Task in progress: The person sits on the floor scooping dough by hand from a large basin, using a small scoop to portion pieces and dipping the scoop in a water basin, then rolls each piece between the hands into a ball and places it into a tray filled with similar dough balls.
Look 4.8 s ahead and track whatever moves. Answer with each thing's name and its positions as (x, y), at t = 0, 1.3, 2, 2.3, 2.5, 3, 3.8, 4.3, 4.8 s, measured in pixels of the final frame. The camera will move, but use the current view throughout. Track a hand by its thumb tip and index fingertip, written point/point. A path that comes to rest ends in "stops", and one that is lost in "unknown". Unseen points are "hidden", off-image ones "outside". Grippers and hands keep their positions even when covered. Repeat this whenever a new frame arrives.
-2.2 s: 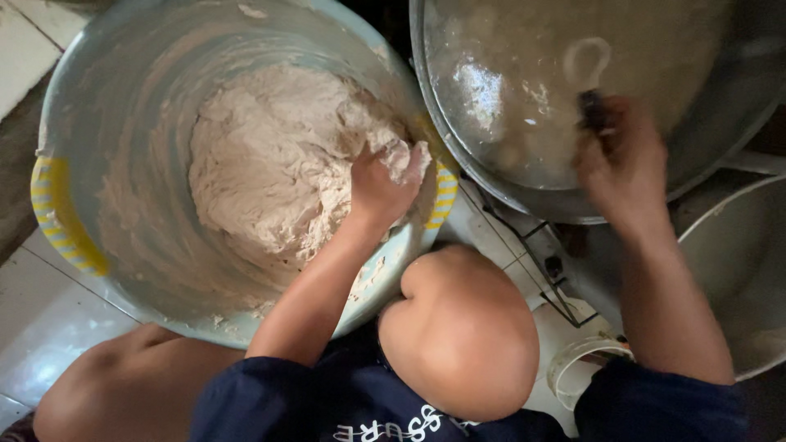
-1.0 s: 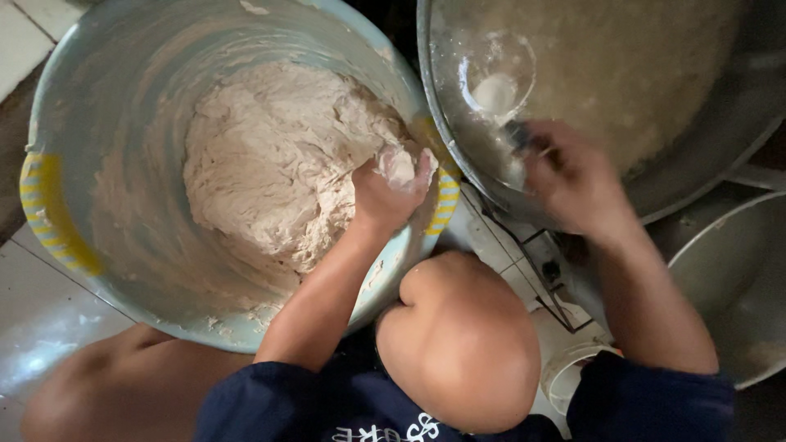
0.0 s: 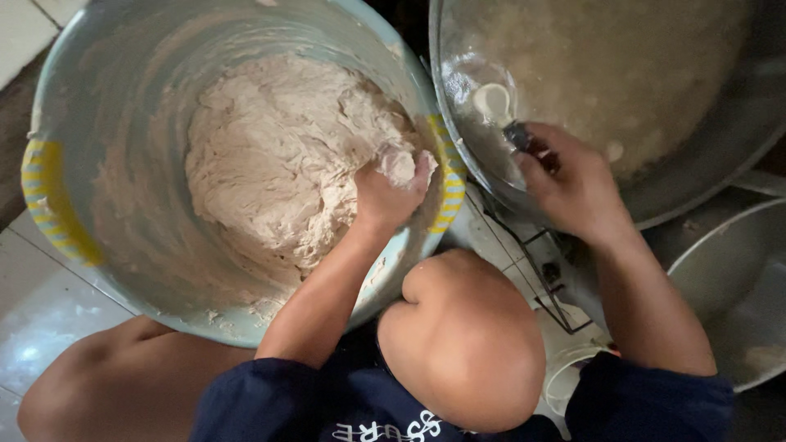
small white scoop with black handle: (510, 126) outside (452, 130) (518, 41) (508, 87) (462, 143) (463, 155) (516, 92) (611, 28)
left hand: (422, 156)/(413, 146) (417, 126)/(417, 116) (425, 135)/(412, 115) (418, 127)/(406, 115) (425, 124)/(409, 120) (432, 146)/(415, 126) (442, 152)/(422, 140) (356, 75)/(312, 62) (406, 143)/(404, 127)
right hand: (520, 160)/(521, 130) (562, 34)/(571, 6) (482, 158)/(465, 133) (536, 71)/(536, 32) (524, 127)/(523, 94) (490, 173)/(474, 143) (485, 189)/(480, 152) (534, 128)/(525, 91) (611, 75)/(622, 45)

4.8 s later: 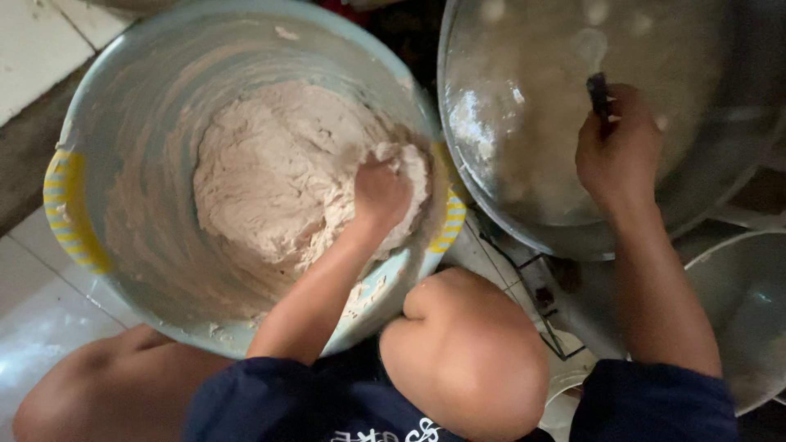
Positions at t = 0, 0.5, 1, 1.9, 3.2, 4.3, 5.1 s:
small white scoop with black handle: (596, 79) (453, 193) (512, 120) (533, 190) (426, 283) (570, 194) (472, 279)
large mass of pale dough: (300, 172) (294, 175) (296, 173) (300, 201) (308, 226) (328, 222) (325, 224)
left hand: (409, 171)/(407, 157) (434, 181)/(424, 172) (425, 166)/(406, 153) (361, 186)/(339, 193) (327, 165)/(292, 132) (394, 273)/(360, 249) (442, 265)/(424, 244)
right hand: (596, 119)/(605, 94) (473, 217)/(470, 187) (528, 148)/(528, 115) (546, 224)/(541, 187) (412, 299)/(415, 290) (565, 224)/(579, 205) (487, 310)/(482, 272)

